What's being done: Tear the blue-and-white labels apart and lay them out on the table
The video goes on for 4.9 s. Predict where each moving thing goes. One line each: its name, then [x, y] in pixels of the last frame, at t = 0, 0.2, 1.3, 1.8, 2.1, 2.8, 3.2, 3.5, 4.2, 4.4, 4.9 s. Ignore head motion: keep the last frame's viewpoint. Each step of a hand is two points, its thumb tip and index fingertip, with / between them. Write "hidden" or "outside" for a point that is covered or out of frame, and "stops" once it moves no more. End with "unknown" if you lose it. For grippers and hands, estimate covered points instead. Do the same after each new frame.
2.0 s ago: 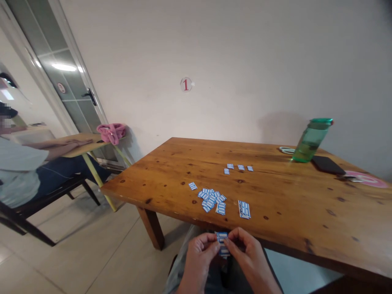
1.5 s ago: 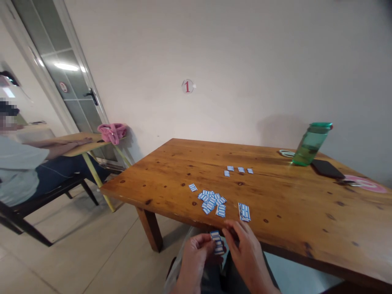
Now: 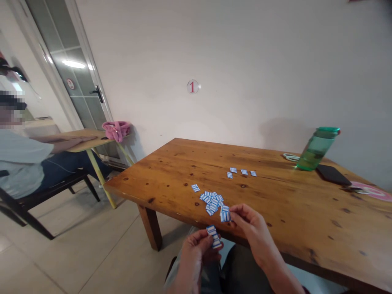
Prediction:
bunch of blue-and-white labels: [214, 237] [212, 236] [215, 238] [216, 241] [215, 239] [216, 242] [216, 242] [213, 235] [215, 237] [215, 239] [203, 228]
blue-and-white label piece: [225, 213] [221, 223] [222, 244] [216, 235] [220, 236] [215, 233] [215, 233] [220, 206] hidden hidden hidden
blue-and-white label piece: [195, 188] [195, 188] [195, 188] [195, 188] [195, 188] [195, 188] [195, 188] [195, 188] [195, 188] [195, 188] [195, 201]
left hand: [217, 235]/[215, 234] [215, 233]/[214, 232] [219, 236]/[219, 235] [219, 237]/[220, 236] [218, 236]/[217, 236] [218, 238]/[219, 238] [218, 239]/[218, 238] [214, 232]/[211, 235] [217, 234]/[212, 238] [217, 235]/[213, 239] [205, 225]/[203, 228]
right hand: [229, 212]/[229, 214] [226, 222]/[228, 221] [227, 240]/[226, 245] [221, 235]/[222, 237] [224, 238]/[227, 248] [220, 236]/[224, 247] [219, 237]/[223, 248] [223, 208]/[220, 212] [217, 196]/[215, 196] [205, 192]/[205, 188] [199, 205]/[193, 201]

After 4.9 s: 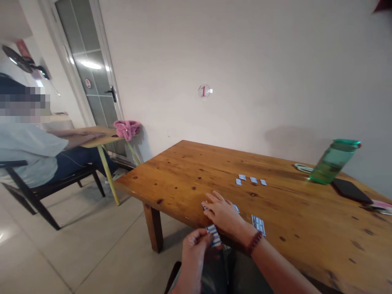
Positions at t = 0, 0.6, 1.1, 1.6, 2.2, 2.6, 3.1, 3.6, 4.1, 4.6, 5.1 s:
bunch of blue-and-white labels: [214, 236] [205, 228] [220, 247] [228, 255] [224, 246] [227, 251] [228, 250] [230, 252] [228, 250] [227, 253] [229, 253]
blue-and-white label piece: [205, 207] [217, 226] [234, 253] [242, 255] [236, 242] [231, 244] [230, 244] hidden hidden hidden hidden
left hand: [216, 233]/[213, 235] [205, 225]/[204, 226] [222, 244]/[219, 244] [230, 250]/[225, 251] [226, 244]/[222, 245] [229, 248]/[219, 246] [231, 249]/[221, 249] [234, 252]/[224, 253] [232, 247]/[231, 252] [234, 249]/[233, 252] [238, 252]/[238, 252]
right hand: [208, 211]/[202, 206] [223, 234]/[212, 225] [233, 251]/[224, 255] [234, 246]/[231, 250] [233, 240]/[236, 250] [230, 246]/[234, 260] [232, 247]/[232, 256] [233, 247]/[234, 257] [232, 251]/[230, 244] [238, 263]/[223, 235] [242, 264]/[224, 237]

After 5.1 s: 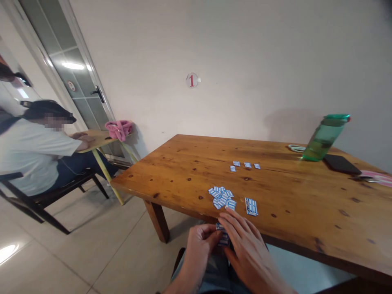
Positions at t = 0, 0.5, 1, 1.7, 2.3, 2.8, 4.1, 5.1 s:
bunch of blue-and-white labels: [222, 234] [221, 231] [223, 231] [251, 221] [261, 216] stops
left hand: [229, 232]/[230, 232] [228, 231]/[229, 232] [228, 233]/[224, 235] [243, 236]/[243, 227] [260, 243]/[255, 212] [265, 246]/[257, 213] [263, 243]/[255, 209] [262, 239]/[254, 209]
right hand: [234, 242]/[218, 220] [227, 234]/[223, 227] [225, 237]/[225, 238] [256, 222]/[256, 227] [270, 217]/[268, 221] [271, 217]/[267, 219] stops

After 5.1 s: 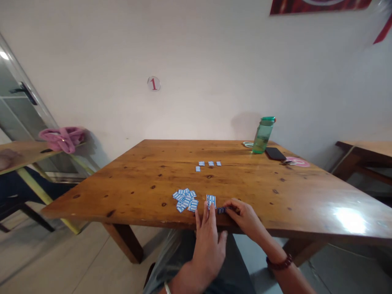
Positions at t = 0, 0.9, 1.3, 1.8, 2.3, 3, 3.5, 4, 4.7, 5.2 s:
bunch of blue-and-white labels: [220, 211] [221, 211] [216, 212] [207, 218] [208, 227] [207, 231] [206, 231] [208, 233] stops
left hand: [219, 232]/[214, 205] [221, 234]/[216, 207] [215, 224]/[210, 216] [209, 222]/[208, 226] [210, 230]/[209, 233] [205, 232]/[198, 240] [201, 230]/[196, 240] [203, 227]/[202, 242] [207, 232]/[205, 242] [207, 233]/[209, 245]
right hand: [226, 209]/[223, 211] [226, 209]/[224, 211] [217, 211]/[217, 215] [210, 221]/[211, 224] [210, 229]/[210, 236] [208, 230]/[208, 233] [209, 229]/[210, 231] [211, 229]/[209, 233] [212, 228]/[210, 232] [211, 229]/[212, 235]

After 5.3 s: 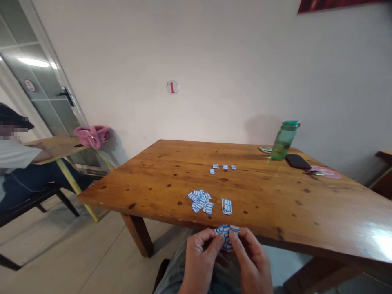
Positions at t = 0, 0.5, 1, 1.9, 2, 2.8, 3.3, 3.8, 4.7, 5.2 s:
bunch of blue-and-white labels: [227, 236] [225, 235] [223, 235] [220, 235] [220, 234] [195, 233] [188, 229] [189, 230] stops
blue-and-white label piece: hidden hidden hidden hidden hidden hidden [192, 196] [192, 191] [202, 186] [187, 203]
left hand: [227, 235]/[227, 249] [227, 235]/[226, 249] [227, 235]/[225, 249] [224, 234]/[223, 247] [225, 235]/[222, 245] [197, 229]/[194, 235] [191, 227]/[190, 232] stops
right hand: [229, 234]/[229, 240] [226, 236]/[225, 236] [224, 237]/[224, 238] [223, 234]/[224, 239] [221, 233]/[224, 238] [200, 193]/[197, 195] [189, 196]/[187, 191] [190, 185]/[190, 183] [200, 183]/[201, 185] [206, 191]/[203, 194]

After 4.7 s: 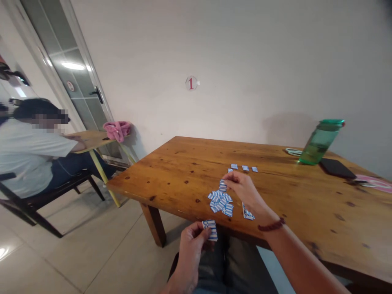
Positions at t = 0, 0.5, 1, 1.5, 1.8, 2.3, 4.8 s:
blue-and-white label piece: [223, 185] [206, 201] stops
right hand: [220, 182]/[221, 184] [225, 191]/[222, 194] [229, 196]/[221, 196] [224, 193]/[226, 193] [224, 198]/[223, 193] [224, 195]/[223, 191] unknown

